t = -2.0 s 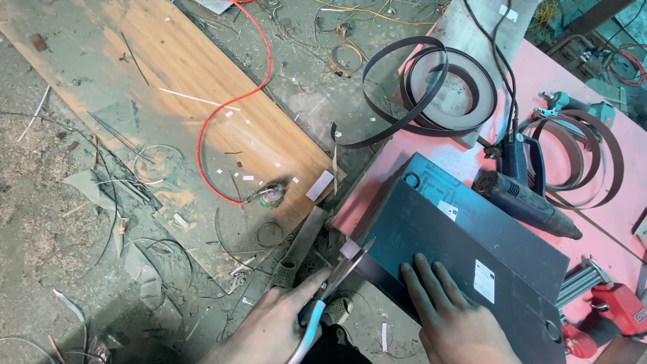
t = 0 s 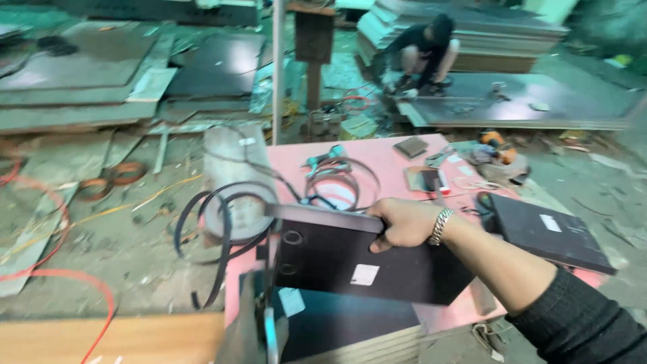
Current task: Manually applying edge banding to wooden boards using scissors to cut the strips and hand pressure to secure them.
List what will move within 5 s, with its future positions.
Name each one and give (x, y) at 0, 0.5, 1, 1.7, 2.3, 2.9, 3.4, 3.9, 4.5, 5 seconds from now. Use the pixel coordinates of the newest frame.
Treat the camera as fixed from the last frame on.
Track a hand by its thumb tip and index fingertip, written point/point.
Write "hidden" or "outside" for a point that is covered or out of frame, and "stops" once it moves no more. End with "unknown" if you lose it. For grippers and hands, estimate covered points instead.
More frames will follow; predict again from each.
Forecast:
scissors with white and blue handles: hidden hidden (271, 309) (273, 303) (264, 299) (189, 319) (256, 294) hidden hidden hidden
dark laminated board: (369, 261) (366, 268) (355, 272) (352, 278) (364, 271) (368, 268) (385, 269) (410, 259) (430, 252) (386, 226)
right hand: (372, 251)/(365, 237) (356, 267)/(355, 252) (277, 254)/(276, 252) (274, 258)/(275, 259) (276, 258)/(291, 264) (318, 272)/(307, 233) (381, 259)/(396, 247) (443, 259)/(484, 274) (498, 181)/(473, 194) (451, 230)/(430, 235)

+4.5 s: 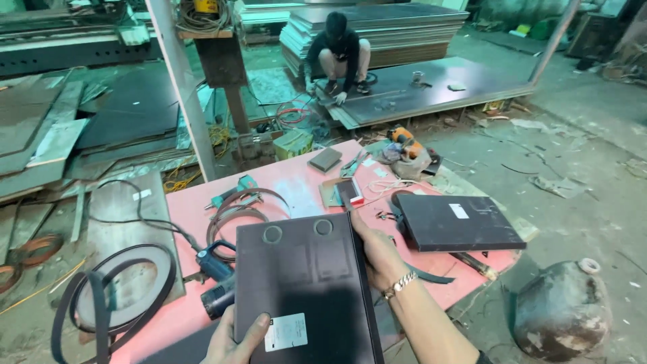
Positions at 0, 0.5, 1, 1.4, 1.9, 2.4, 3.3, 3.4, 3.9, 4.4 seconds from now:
dark laminated board: (303, 303) (247, 285) (323, 267) (431, 229) (466, 221) (482, 215) (471, 209) (464, 203) (360, 187) (243, 218)
dark laminated board: (460, 221) (460, 221) (460, 221) (460, 221) (460, 221) (460, 221) (475, 246) (468, 242) (367, 222) (253, 253)
left hand: (271, 301)/(256, 304) (200, 280)/(195, 290) (283, 244)/(283, 244) (415, 183)/(409, 199) (473, 189)/(457, 195) (454, 196)/(450, 198) (437, 192)/(413, 206) (432, 184)/(407, 202) (326, 183)/(300, 203) (197, 223)/(179, 240)
right hand: (352, 210)/(336, 226) (317, 275)/(300, 284) (397, 329)/(374, 299) (478, 280)/(464, 279) (460, 257)/(458, 263) (475, 239)/(475, 252) (505, 208)/(514, 218) (499, 200)/(510, 210) (393, 170)/(396, 174) (290, 204)/(295, 203)

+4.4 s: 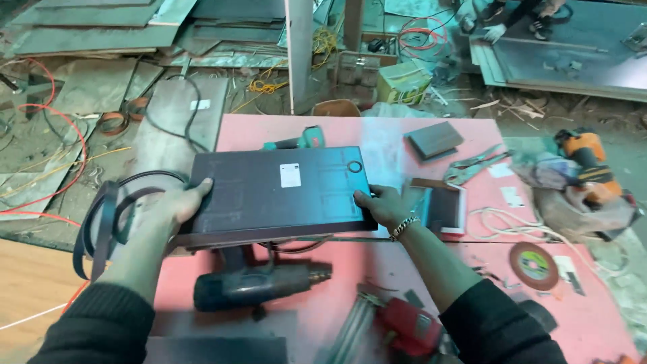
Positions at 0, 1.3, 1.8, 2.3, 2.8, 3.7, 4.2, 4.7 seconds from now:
dark edge banding strip: hidden hidden (473, 361) outside outside outside outside outside
dark edge banding strip: hidden hidden (454, 331) (459, 336) outside (464, 356) stops
left hand: (218, 182)/(198, 189) outside outside outside outside outside unknown
right hand: (350, 193)/(360, 189) outside outside outside outside unknown

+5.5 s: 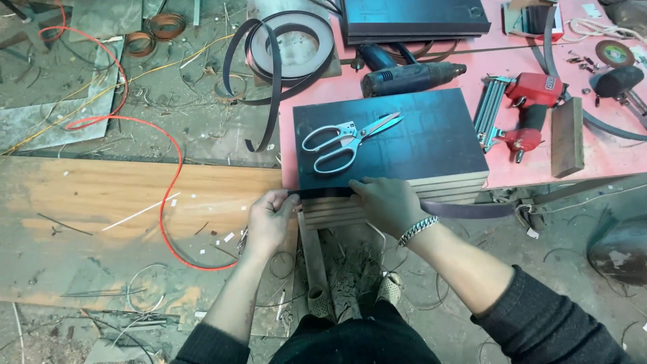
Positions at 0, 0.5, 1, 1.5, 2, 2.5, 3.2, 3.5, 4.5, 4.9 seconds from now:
dark edge banding strip: (425, 208) (418, 210) (418, 210) (418, 211) (414, 211) (410, 209) (373, 187) (373, 188) (398, 180) (398, 181)
left hand: (293, 199)/(293, 195) (296, 196)/(295, 193) (296, 196)/(295, 195) (305, 197)/(302, 184) (309, 198)/(311, 189) (321, 197)/(318, 184) (323, 200)/(323, 189) (355, 195)/(359, 171) (386, 187)/(385, 166) (394, 188)/(390, 170)
right hand: (355, 194)/(352, 185) (361, 199)/(355, 188) (366, 199)/(356, 187) (366, 195)/(357, 187) (363, 198)/(359, 189) (360, 194)/(361, 191) (378, 190)/(384, 174) (379, 191)/(384, 171) (411, 182)/(414, 169) (409, 181)/(411, 169)

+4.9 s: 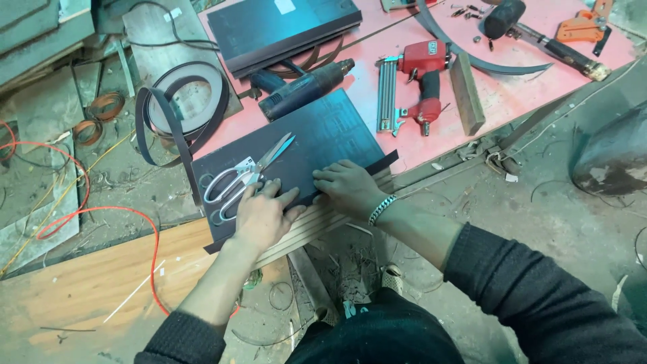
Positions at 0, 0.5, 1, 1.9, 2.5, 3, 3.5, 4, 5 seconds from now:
dark edge banding strip: (306, 198) (317, 197) (322, 195) (299, 205) (311, 197) (290, 209) (305, 197) (327, 187) (296, 201)
left hand: (302, 207)/(297, 190) (310, 206)/(298, 188) (308, 209)/(297, 192) (234, 236)/(218, 235) (244, 230)/(219, 219) (240, 242)/(221, 226) unknown
right hand: (315, 194)/(315, 182) (345, 185)/(338, 166) (389, 168)/(367, 160) (337, 189)/(325, 174) (256, 223)/(273, 196) (337, 187)/(336, 170) (381, 162)/(368, 157) (351, 171)/(336, 152) (354, 184)/(356, 121)

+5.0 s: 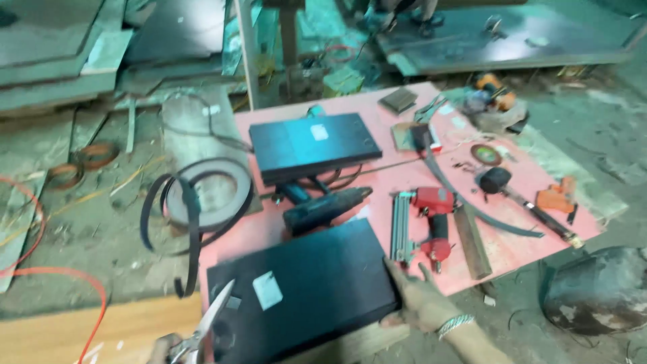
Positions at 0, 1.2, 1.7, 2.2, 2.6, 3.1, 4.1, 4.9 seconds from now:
scissors with white and blue handles: hidden hidden hidden (199, 286) (174, 293) (274, 284) hidden (268, 282)
dark laminated board: (301, 288) (300, 274) (303, 277) (294, 272) (314, 300) (325, 324) (328, 293) (323, 304)
dark edge banding strip: (318, 337) (340, 315) (375, 315) (300, 301) (311, 284) (327, 302) (338, 261) (334, 266)
right hand: (383, 329)/(386, 259) (377, 313)/(380, 255) (365, 292)/(389, 263) (323, 308)/(303, 282) (341, 287)/(336, 283) (329, 318)/(312, 290) (435, 241)/(423, 224) (450, 240)/(444, 225)

